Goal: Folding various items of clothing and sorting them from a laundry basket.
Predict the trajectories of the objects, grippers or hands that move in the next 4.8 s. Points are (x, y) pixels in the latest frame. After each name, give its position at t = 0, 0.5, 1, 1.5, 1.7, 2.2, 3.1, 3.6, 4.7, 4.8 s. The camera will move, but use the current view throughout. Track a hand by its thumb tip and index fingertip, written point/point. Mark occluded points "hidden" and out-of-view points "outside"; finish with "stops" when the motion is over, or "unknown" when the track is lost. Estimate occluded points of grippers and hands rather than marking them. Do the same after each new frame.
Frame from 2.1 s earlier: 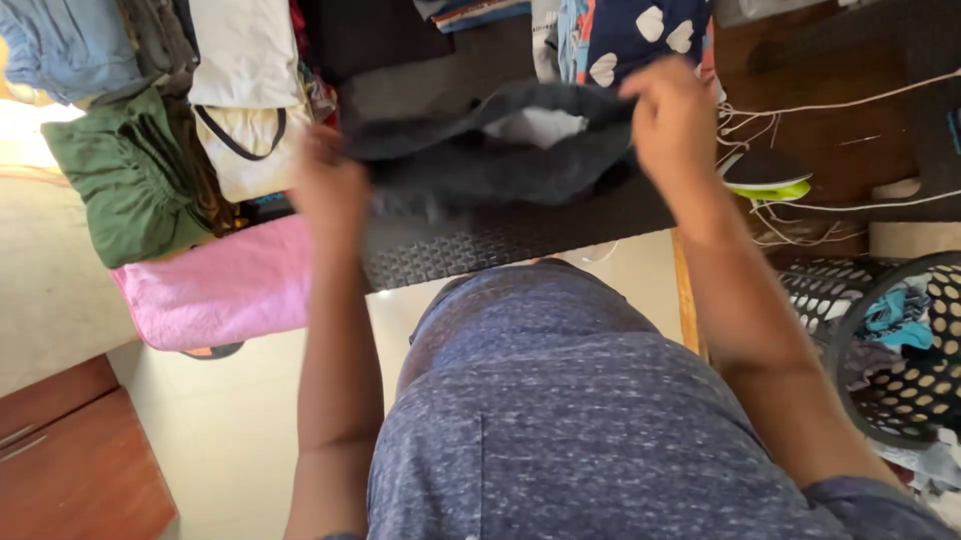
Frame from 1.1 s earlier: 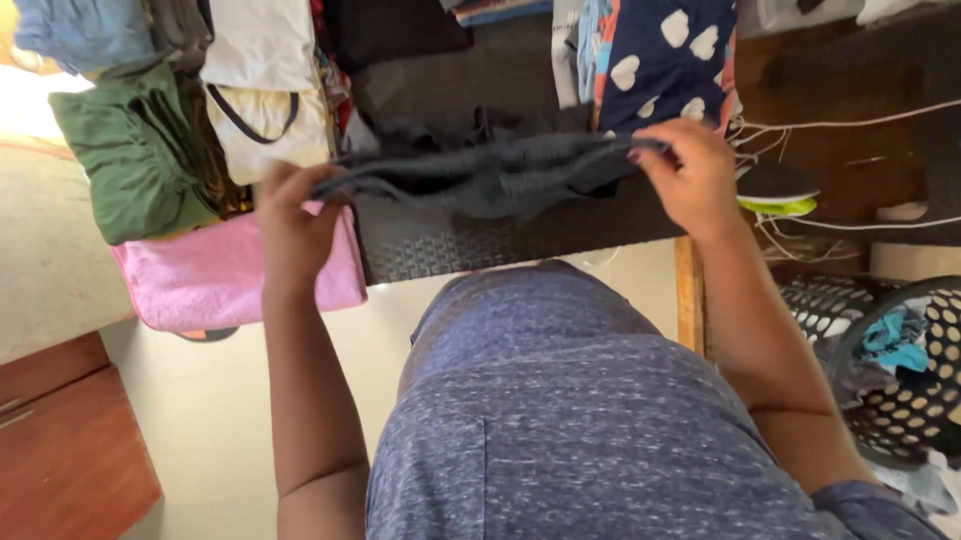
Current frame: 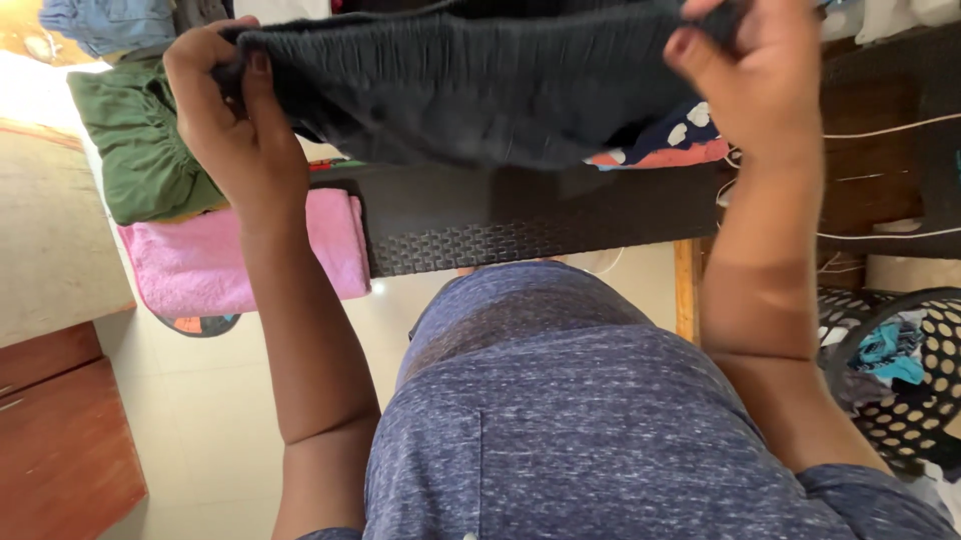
dark navy shorts with white label: (480, 87) (450, 163) (439, 153) (479, 247) (490, 252) (506, 191) (516, 188) (522, 178) (462, 211) (458, 213)
left hand: (249, 61)/(233, 46) (286, 109)/(286, 89) (250, 185)/(231, 162) (369, 165)/(453, 177) (430, 160)/(480, 169) (441, 139)/(463, 138) (523, 234)/(508, 156) (491, 181)/(461, 141) (385, 230)/(354, 226) (380, 233)/(352, 225)
right hand: (675, 44)/outside (564, 247)/(554, 194) (595, 144)/(622, 109) (557, 155)/(517, 175) (527, 162)/(494, 147) (526, 285)/(539, 231) (571, 229)/(582, 209) (567, 168)/(602, 113) (538, 249)/(525, 246) (518, 256)/(498, 239)

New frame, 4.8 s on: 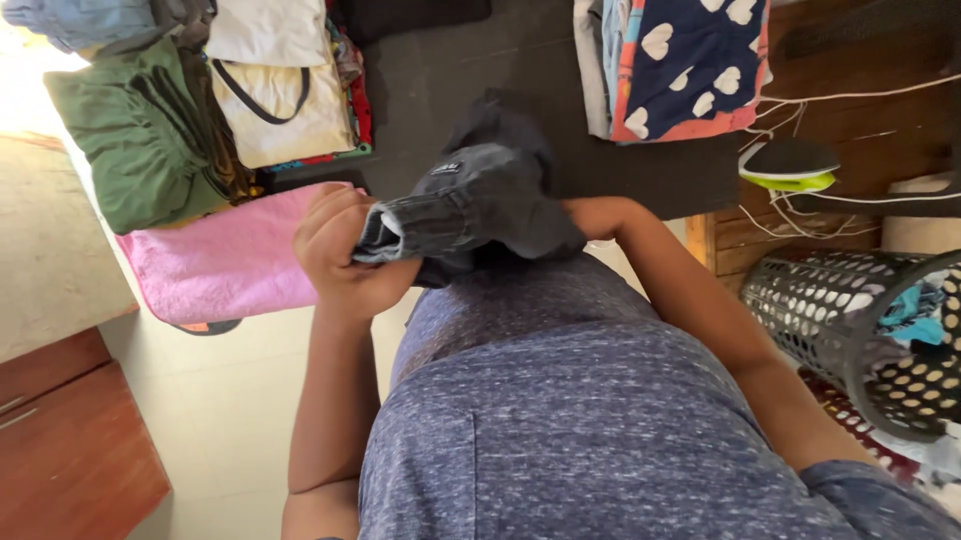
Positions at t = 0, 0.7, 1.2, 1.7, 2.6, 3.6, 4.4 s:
dark navy shorts with white label: (480, 202) (458, 168) (422, 137) (445, 164) (442, 160) (454, 143) (473, 160)
left hand: (409, 233)/(381, 226) (344, 213)/(331, 192) (291, 177)/(285, 161) (323, 229)/(334, 215) (293, 177)/(268, 176) (352, 130)/(340, 125) (350, 221)/(347, 188)
right hand: (539, 241)/(516, 224) (575, 160)/(612, 80) (587, 149)/(583, 138) (526, 214)/(531, 211) (558, 112)/(581, 49) (516, 50)/(523, 37) (597, 82)/(573, 70)

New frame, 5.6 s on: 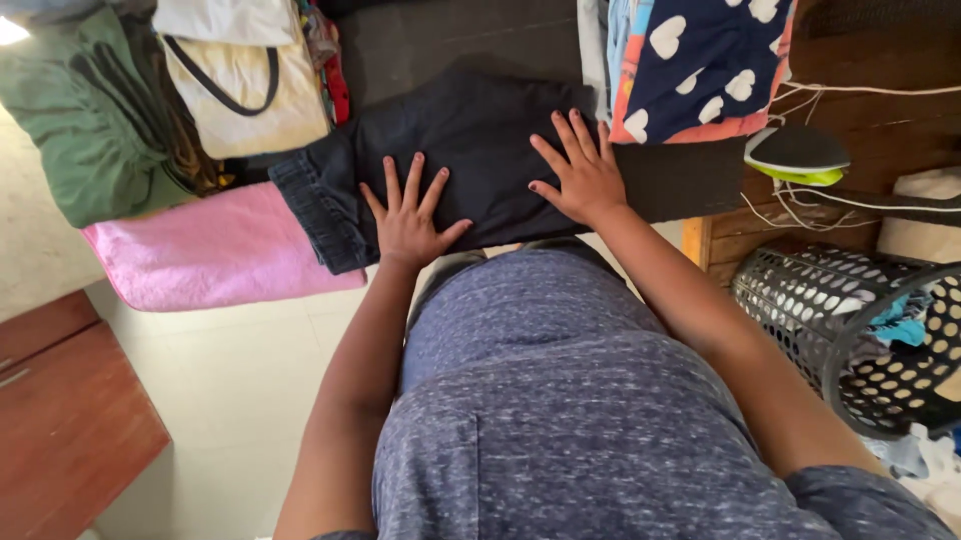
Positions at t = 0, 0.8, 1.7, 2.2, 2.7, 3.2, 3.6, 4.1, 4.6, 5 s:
dark navy shorts with white label: (458, 162) (470, 177) (425, 193) (418, 194) (448, 176) (485, 153) (511, 161) (532, 164) (521, 168) (535, 165)
left hand: (471, 225)/(446, 173) (427, 154)/(430, 144) (316, 217)/(281, 214) (289, 203)/(282, 203) (444, 232)/(410, 164) (529, 193)/(508, 134) (570, 195)/(550, 136) (520, 197)/(540, 180) (568, 196)/(558, 140) (542, 168)/(542, 127)
right hand: (533, 188)/(534, 141) (562, 126)/(560, 120) (442, 232)/(422, 169) (432, 237)/(407, 181) (452, 214)/(435, 177) (531, 176)/(543, 132) (626, 164)/(584, 162) (588, 171)/(599, 169) (570, 179)/(591, 176) (575, 171)/(613, 150)

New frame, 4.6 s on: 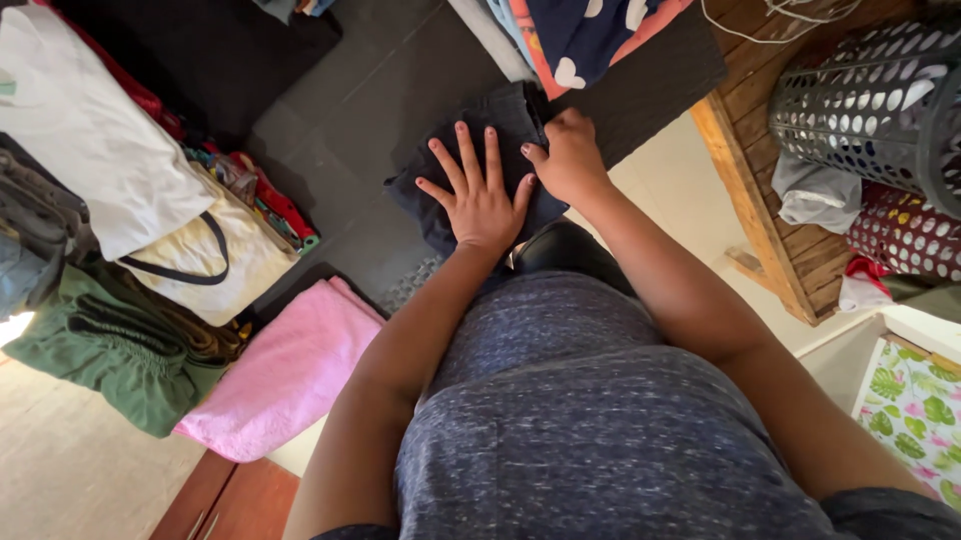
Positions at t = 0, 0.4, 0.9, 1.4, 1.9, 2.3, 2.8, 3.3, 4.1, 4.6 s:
dark navy shorts with white label: (473, 168) (484, 160) (468, 212) outside outside outside outside outside stops
left hand: (531, 174)/(491, 126) (489, 165)/(466, 125) (420, 247)/(401, 209) (541, 116)/(547, 61) outside outside outside outside (733, 281)/(744, 249) (753, 236)/(741, 218)
right hand: (526, 150)/(545, 134) (526, 141)/(551, 99) (510, 194)/(514, 157) outside outside outside outside outside (868, 312)/(864, 297) (877, 307)/(878, 291)

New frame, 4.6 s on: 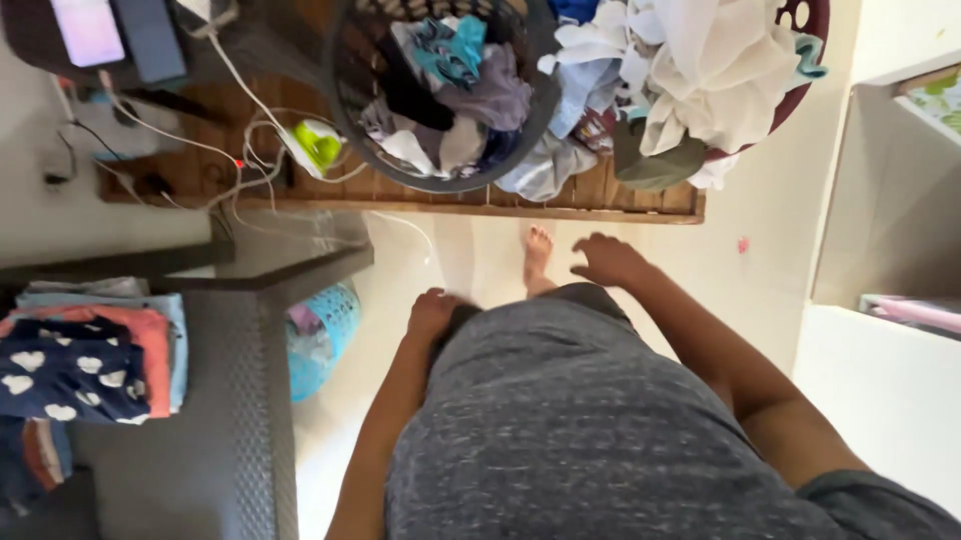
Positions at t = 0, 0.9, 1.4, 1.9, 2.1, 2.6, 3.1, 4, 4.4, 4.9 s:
lavender drawstring shorts: (493, 93) (497, 122) (476, 114) (444, 137) (428, 201) (326, 450) outside outside outside (98, 533)
left hand: (454, 304)/(445, 294) (368, 182)/(366, 180) (448, 129)/(438, 71) (338, 120)/(399, 91) (432, 244)/(398, 213) (311, 525)/(280, 478) outside outside outside outside
right hand: (574, 272)/(576, 252) (506, 143)/(500, 118) (497, 88)/(500, 81) (509, 177)/(502, 114) (490, 214)/(475, 164) (332, 411)/(328, 418) outside outside outside outside

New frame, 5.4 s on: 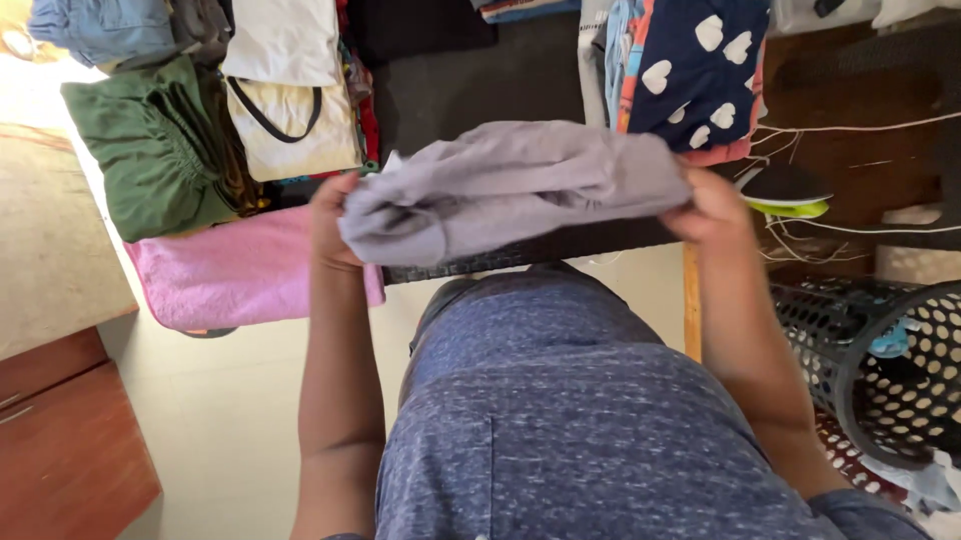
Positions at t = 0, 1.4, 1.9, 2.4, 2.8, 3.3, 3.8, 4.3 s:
lavender drawstring shorts: (510, 187) (496, 159) (515, 180) (512, 186) (537, 201) (517, 129) (520, 174) (548, 166)
left hand: (350, 177)/(389, 179) (501, 218)/(504, 224) (459, 228)/(472, 217) (377, 208)/(370, 191) (431, 213)/(429, 205) (420, 213)/(419, 216) (373, 234)/(388, 238) (390, 230)/(390, 207)
right hand: (653, 174)/(639, 166) (503, 229)/(496, 181) (577, 169)/(579, 150) (622, 182)/(624, 163) (628, 178)/(631, 181) (650, 173)/(663, 147) (620, 189)/(666, 145) (673, 146)/(704, 129)

